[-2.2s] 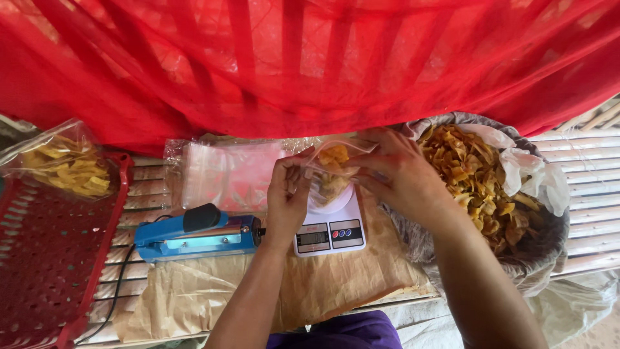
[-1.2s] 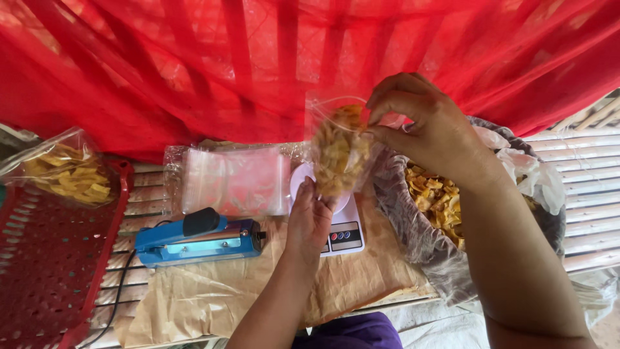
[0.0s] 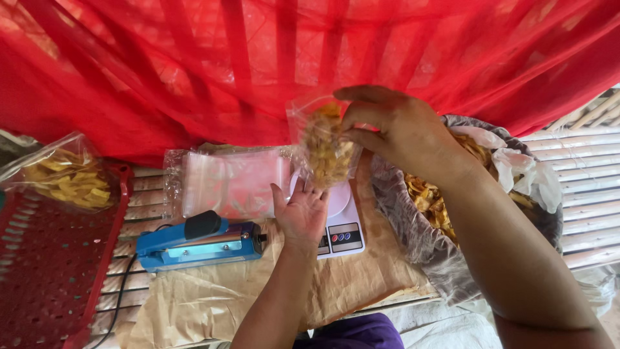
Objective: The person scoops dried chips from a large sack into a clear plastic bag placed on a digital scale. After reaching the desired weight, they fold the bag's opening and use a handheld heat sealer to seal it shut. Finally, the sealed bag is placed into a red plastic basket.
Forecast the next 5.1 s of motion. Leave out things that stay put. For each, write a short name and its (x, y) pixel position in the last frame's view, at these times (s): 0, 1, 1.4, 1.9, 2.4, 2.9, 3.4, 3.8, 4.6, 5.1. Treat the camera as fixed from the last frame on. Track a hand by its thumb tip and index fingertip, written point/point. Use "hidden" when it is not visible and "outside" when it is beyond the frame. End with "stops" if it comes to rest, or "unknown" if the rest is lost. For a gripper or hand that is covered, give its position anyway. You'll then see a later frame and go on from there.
clear plastic bag of chips: (325, 145) (328, 173) (329, 174) (329, 174) (335, 179) (338, 176) (338, 175) (337, 176) (336, 177) (336, 182)
left hand: (271, 184)/(303, 167) (308, 162)/(287, 133) (312, 162)/(284, 128) (324, 166)/(288, 123) (337, 181)/(340, 153) (331, 180)/(344, 149) (331, 183)/(343, 156) (330, 181)/(336, 152) (335, 182)/(331, 166) (337, 178)/(341, 158)
right hand: (347, 138)/(350, 125) (366, 168)/(359, 153) (390, 147)/(393, 141) (380, 163)/(382, 128) (361, 165)/(354, 146) (361, 158)/(355, 145) (363, 166)/(359, 138) (360, 173)/(356, 137) (357, 171)/(356, 145) (354, 161)/(351, 155)

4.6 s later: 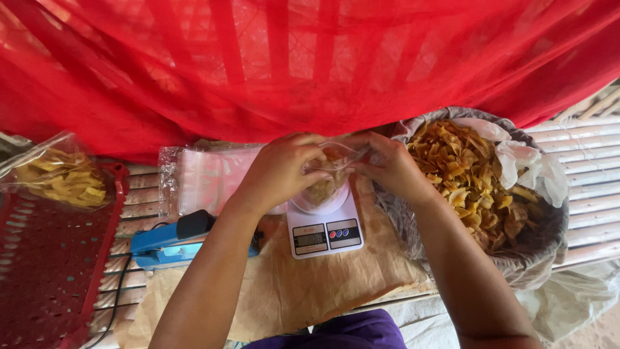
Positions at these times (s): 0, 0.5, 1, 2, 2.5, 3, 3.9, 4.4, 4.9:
clear plastic bag of chips: (327, 174) (328, 179) (331, 175) (330, 177) (329, 176) (342, 177) (348, 173) (351, 179) (361, 181)
left hand: (326, 180)/(322, 163) (328, 175)/(332, 155) (333, 181)/(337, 149) (337, 176)/(334, 156) (328, 152)/(329, 147) (335, 166)/(334, 144) (339, 163)/(337, 154) (345, 149)/(339, 140) (349, 177)/(349, 155)
right hand: (350, 168)/(348, 141) (347, 158)/(344, 151) (350, 163)/(348, 126) (354, 170)/(348, 148) (346, 151)/(341, 145) (348, 139)/(342, 135) (361, 142)/(355, 134) stops

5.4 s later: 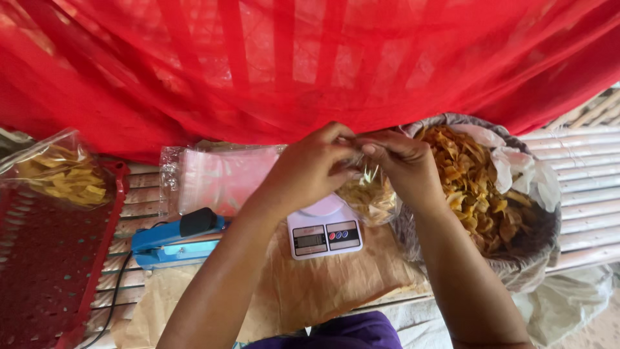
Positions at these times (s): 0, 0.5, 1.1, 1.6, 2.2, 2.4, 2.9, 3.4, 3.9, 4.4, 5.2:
clear plastic bag of chips: (368, 190) (361, 185) (348, 188) (334, 188) (328, 181) (330, 181) (331, 181) (331, 186) (335, 180) (336, 182) (329, 181)
left hand: (355, 178)/(357, 156) (351, 162)/(343, 156) (343, 171)/(336, 166) (337, 175)/(334, 169) (328, 187)/(326, 174) (326, 188)/(321, 176) (326, 185)/(328, 153) (327, 175)/(338, 143) (331, 169)/(332, 165) (330, 161)/(333, 157) (317, 167)/(308, 163)
right hand: (367, 149)/(361, 141) (372, 147)/(365, 137) (364, 165)/(360, 156) (358, 169)/(348, 158) (341, 163)/(325, 157) (350, 161)/(349, 165) (344, 185)/(333, 167) (356, 169)/(351, 144) (358, 166)/(352, 158) (349, 163)/(346, 158) (359, 166)/(356, 160)

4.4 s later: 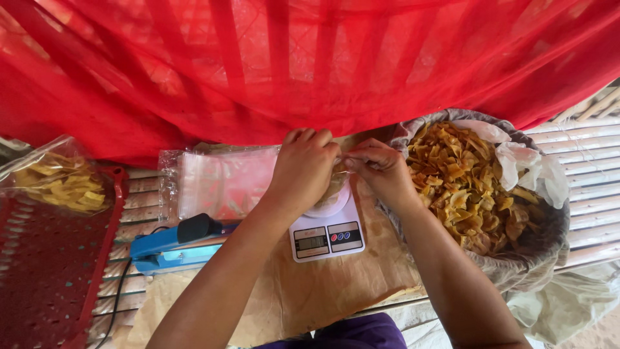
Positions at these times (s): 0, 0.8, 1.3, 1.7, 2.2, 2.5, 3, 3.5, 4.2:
clear plastic bag of chips: (335, 182) (328, 182) (335, 179) (340, 177) (347, 178) (338, 188) (331, 197) (322, 212) (323, 233)
left hand: (329, 161)/(332, 157) (315, 167)/(306, 163) (325, 162)/(308, 161) (320, 154)/(309, 153) (320, 161)/(316, 158) (311, 150)/(315, 150) (307, 159)/(318, 162) (293, 161)/(310, 170) (324, 242)/(315, 205)
right hand: (348, 162)/(345, 157) (359, 164)/(356, 159) (347, 159)/(345, 151) (357, 154)/(357, 147) (380, 149)/(382, 152) (385, 148)/(380, 152) (351, 163)/(344, 161) (358, 167)/(347, 169) (343, 178)/(332, 177)

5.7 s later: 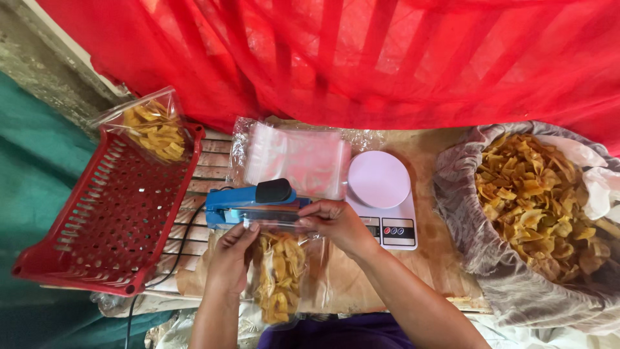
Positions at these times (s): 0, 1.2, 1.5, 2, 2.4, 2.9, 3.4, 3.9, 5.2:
clear plastic bag of chips: (280, 269) (271, 264) (272, 264) (269, 266) (265, 262) stops
left hand: (254, 227)/(263, 223) (237, 209)/(246, 221) (250, 235)/(243, 234) (266, 246)/(263, 238) (263, 241)/(258, 231) (260, 241)/(255, 234) (261, 241)/(256, 232) (262, 241)/(256, 232) (256, 245)/(245, 235)
right hand: (304, 219)/(300, 215) (296, 209)/(299, 204) (299, 206)/(301, 201) (302, 200)/(302, 194) (282, 210)/(264, 194) (295, 210)/(277, 197) (296, 210)/(278, 197) (298, 214)/(281, 199) (296, 215)/(281, 202)

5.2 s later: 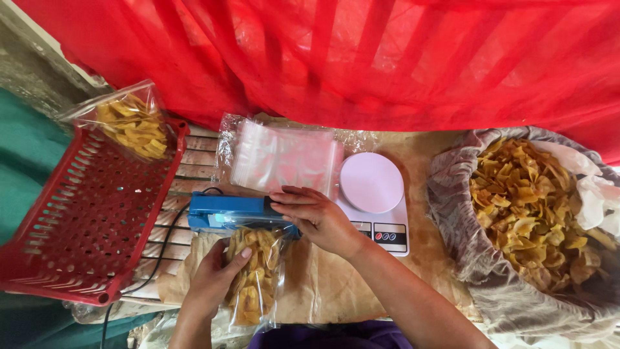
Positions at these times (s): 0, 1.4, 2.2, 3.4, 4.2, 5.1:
clear plastic bag of chips: (254, 270) (290, 283) (309, 287) (297, 274) stops
left hand: (247, 249)/(236, 238) (292, 284)/(282, 247) (273, 256)/(301, 252) (287, 253)/(282, 236) stops
right hand: (290, 220)/(273, 206) (299, 205)/(298, 185) (324, 232)/(321, 234) (274, 216)/(254, 201) (291, 220)/(267, 202) (291, 216)/(270, 201)

